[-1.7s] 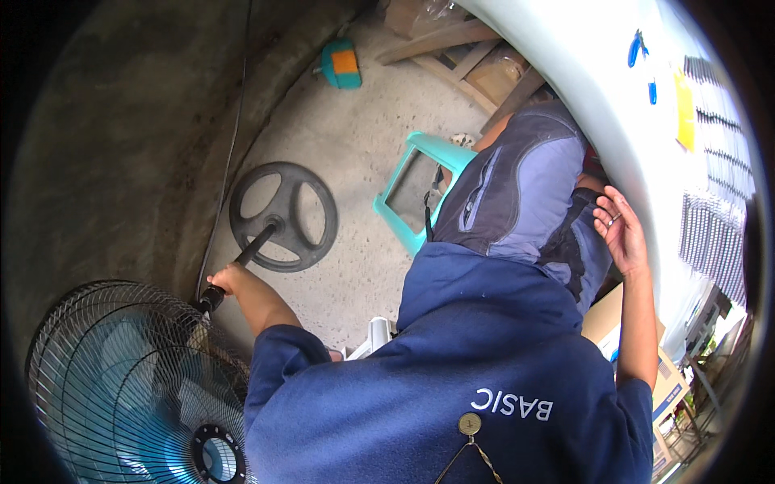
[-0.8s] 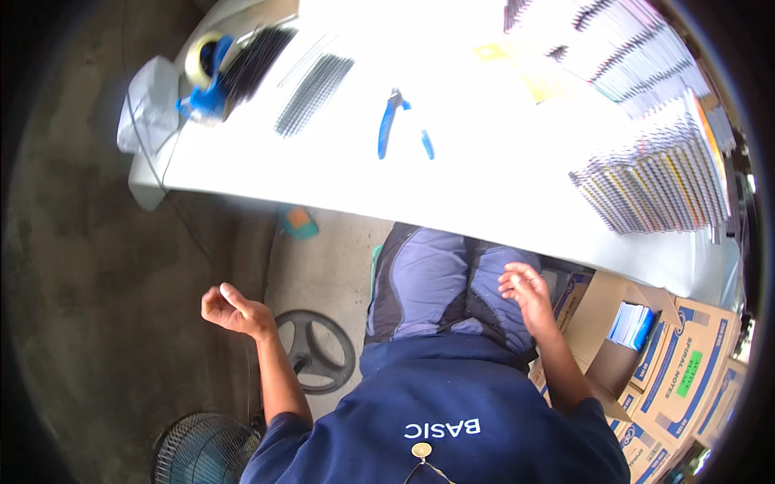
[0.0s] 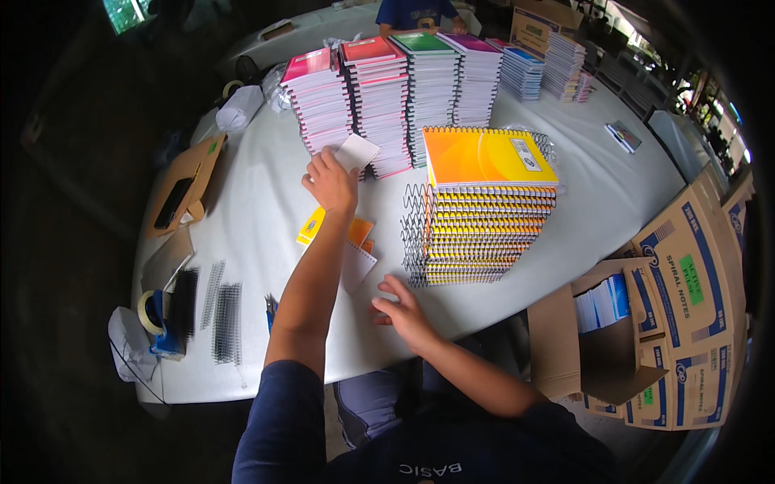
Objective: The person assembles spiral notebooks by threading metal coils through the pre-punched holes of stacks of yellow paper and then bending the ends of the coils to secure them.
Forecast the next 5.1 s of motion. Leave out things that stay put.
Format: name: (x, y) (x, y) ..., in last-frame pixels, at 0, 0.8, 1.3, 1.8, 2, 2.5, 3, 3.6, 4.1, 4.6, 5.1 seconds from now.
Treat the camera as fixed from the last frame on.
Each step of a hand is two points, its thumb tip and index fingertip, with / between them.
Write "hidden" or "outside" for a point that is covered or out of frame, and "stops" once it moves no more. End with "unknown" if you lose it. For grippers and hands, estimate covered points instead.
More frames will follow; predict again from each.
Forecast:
loose white sheet: (356, 152) (318, 239) hidden hidden hidden hidden hidden hidden hidden hidden hidden
yellow-orange notebook: (355, 263) (343, 259) (357, 307) (371, 319) (374, 318) (373, 310) (374, 318) (382, 352) (381, 356) (342, 362) (357, 345)
black metal spiral coil: hidden hidden hidden (237, 301) (232, 301) (305, 314) (299, 309) (325, 339) (318, 328) (309, 343) (330, 336)
left hand: (351, 170)/(329, 148) (322, 288)/(335, 260) (347, 321)/(335, 301) (249, 308)/(239, 309) (243, 300)/(241, 302) (321, 304)/(321, 325) (335, 321)/(328, 295) (370, 382)/(323, 342) (385, 386)/(349, 342) (375, 392)/(331, 349) (397, 382)/(379, 344)
right hand: (375, 300)/(384, 278) (353, 261)/(353, 259) (377, 314)/(382, 301) (382, 322)/(369, 309) (385, 320)/(372, 307) (386, 315)/(373, 302) (385, 321)/(373, 307) (388, 352)/(372, 341) (385, 361)/(369, 345) (362, 373)/(347, 354) (371, 354)/(357, 336)

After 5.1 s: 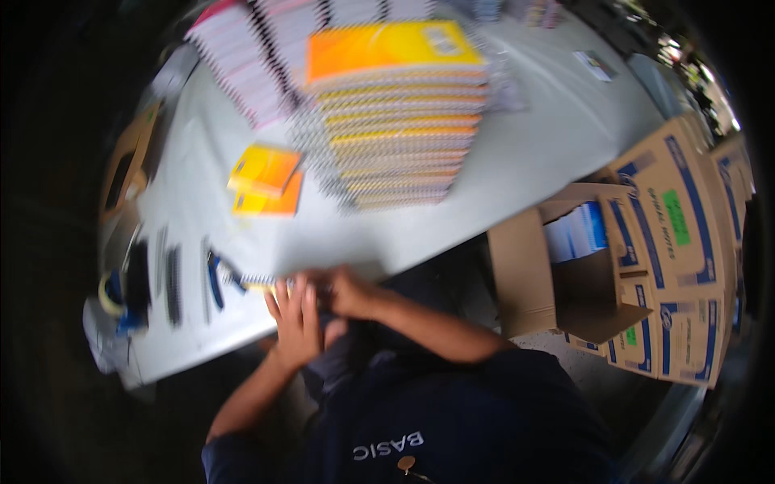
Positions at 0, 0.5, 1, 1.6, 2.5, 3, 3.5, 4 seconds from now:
yellow-orange notebook: (297, 288) (301, 283) (296, 279) (299, 281) (399, 47) stops
yellow-orange notebook: (266, 168) (266, 168) (266, 168) (266, 168) (266, 168) (276, 169) (319, 257) (369, 263)
black metal spiral coil: (266, 282) (271, 287) (274, 284) (275, 287) (385, 80) stops
left hand: (343, 324)/(315, 285) (317, 289)/(317, 271) (308, 283)/(312, 266) (319, 291)/(318, 273) (315, 53)/(309, 73) (274, 150)/(264, 137) (320, 292)/(319, 274) (327, 268)/(293, 236)
right hand: (313, 296)/(296, 278) (311, 290)/(303, 280) (308, 287)/(306, 281) (310, 292)/(311, 287) (474, 60)/(478, 34) (489, 189)/(507, 133) (334, 246)/(323, 241) (382, 260)/(383, 247)

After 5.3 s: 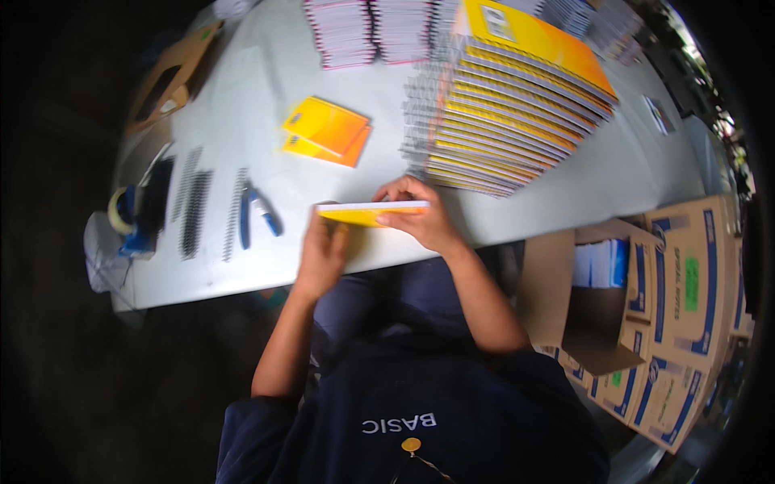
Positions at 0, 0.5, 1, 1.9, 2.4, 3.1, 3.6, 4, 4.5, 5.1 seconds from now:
yellow-orange notebook: (372, 213) (379, 207) (376, 211) (360, 253) (358, 271) (365, 259) (360, 256) (357, 238) (357, 244) hidden
black metal spiral coil: (234, 215) (262, 184) (294, 197) (286, 222) (290, 245) (306, 220) (319, 239) (328, 232) (331, 245) hidden
left hand: (342, 227)/(336, 208) (259, 185)/(264, 185) (313, 196)/(311, 199) (357, 300)/(320, 241) (342, 275)/(277, 214) (378, 310)/(346, 240) (390, 291)/(345, 225) (382, 254)/(390, 229) (381, 254)/(382, 240) outside
right hand: (385, 219)/(387, 203) (391, 215)/(379, 196) (389, 217)/(378, 200) (371, 255)/(360, 236) (373, 263)/(354, 249) (362, 267)/(353, 244) (358, 272)/(351, 238) (364, 251)/(362, 212) (363, 249)/(362, 212) (638, 82)/(651, 69)

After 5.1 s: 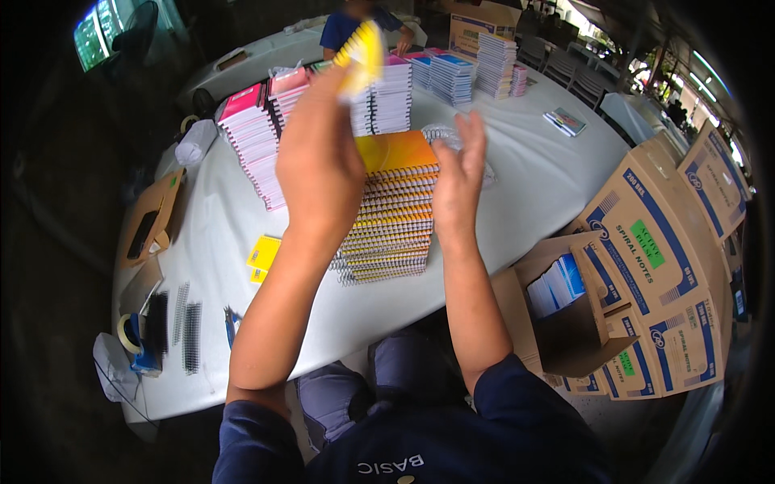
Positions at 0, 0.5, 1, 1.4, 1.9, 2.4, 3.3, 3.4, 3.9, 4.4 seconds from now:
yellow-orange notebook: (361, 57) (378, 157) stops
yellow-orange notebook: (266, 252) (266, 252) (271, 256) (314, 317) (322, 324) (324, 322) (321, 321) (322, 322) (318, 351) (326, 353)
black metal spiral coil: (351, 67) (391, 134) (381, 134) stops
black metal spiral coil: hidden hidden hidden hidden hidden (201, 317) (253, 328) (257, 328) (257, 342) (280, 345)
left hand: (352, 126)/(344, 105) (329, 160)/(324, 173) (296, 280)/(289, 258) (326, 342)/(322, 325) (294, 334)/(293, 318) (208, 323)/(206, 323) (282, 332)/(278, 309) (283, 335)/(281, 308) (315, 361)/(263, 321) (342, 405)/(313, 357)
right hand: (442, 140)/(464, 113) (428, 154)/(431, 154) (417, 243)/(420, 232) (348, 318)/(334, 325) (334, 328)/(323, 317) (338, 324)/(325, 315) (336, 325)/(323, 314) (336, 326)/(322, 314) (331, 348)/(315, 339) (334, 347)/(315, 338)

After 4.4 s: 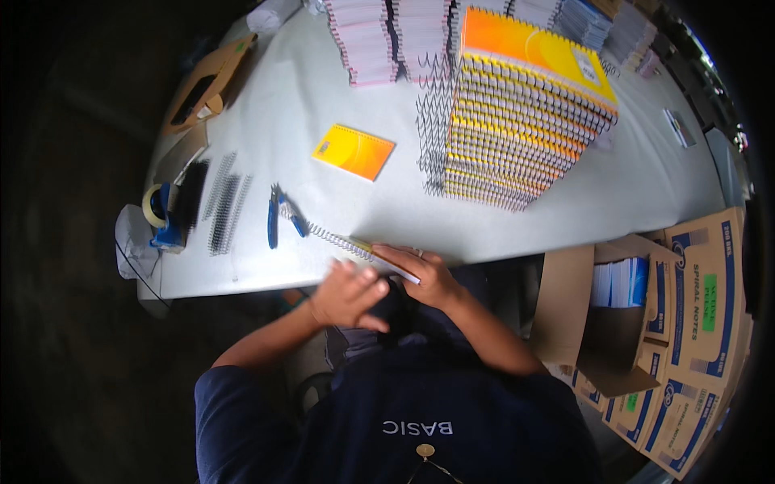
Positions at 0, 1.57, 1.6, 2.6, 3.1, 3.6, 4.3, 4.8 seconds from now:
yellow-orange notebook: (385, 263) (391, 236) (394, 238) (538, 50) (546, 49) stops
yellow-orange notebook: (354, 151) (354, 151) (354, 151) (354, 151) (398, 220) (374, 218) (374, 224) (376, 217)
black metal spiral coil: (329, 236) (361, 233) (361, 234) (517, 74) (532, 71) stops
black metal spiral coil: (239, 213) (239, 213) (239, 213) (239, 213) (239, 213) (239, 213) (251, 199) (306, 210)
left hand: (379, 325)/(366, 263) (411, 252)/(415, 238) (415, 253)/(419, 236) (419, 20)/(416, 19) (388, 194)/(383, 166) (350, 225)/(342, 198) (251, 202)/(247, 196) (328, 206)/(328, 220)
right hand: (394, 257)/(376, 241) (398, 248)/(400, 197) (399, 249)/(404, 196) (626, 108)/(611, 78) (428, 281)/(406, 287) (395, 230)/(394, 211) (400, 226)/(388, 210) (402, 225)/(391, 207)

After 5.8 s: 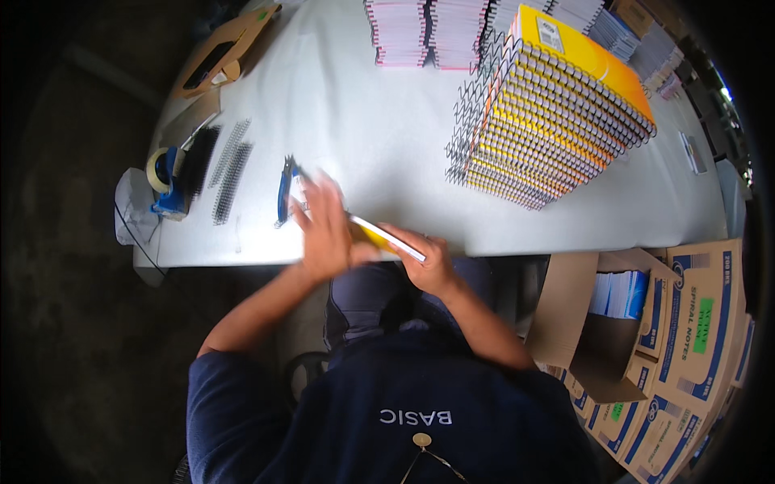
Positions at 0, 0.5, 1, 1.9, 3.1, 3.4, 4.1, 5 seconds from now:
yellow-orange notebook: (385, 238) (401, 215) (401, 213) (393, 250) (394, 250) (388, 249) (385, 223) hidden
black metal spiral coil: (315, 203) (324, 193) (321, 186) (318, 199) (358, 200) (378, 210) (383, 210) hidden
left hand: (370, 254)/(323, 192) (347, 205)/(343, 208) (342, 189)/(339, 188) (382, 297)/(363, 232) (412, 303)/(395, 223) (419, 258)/(363, 175) (415, 235)/(421, 220) unknown
right hand: (397, 245)/(388, 225) (417, 219)/(406, 205) (416, 219)/(407, 204) (405, 248)/(392, 229) (399, 250)/(390, 227) (393, 247)/(382, 225) (398, 234)/(392, 221) (707, 150)/(718, 134)

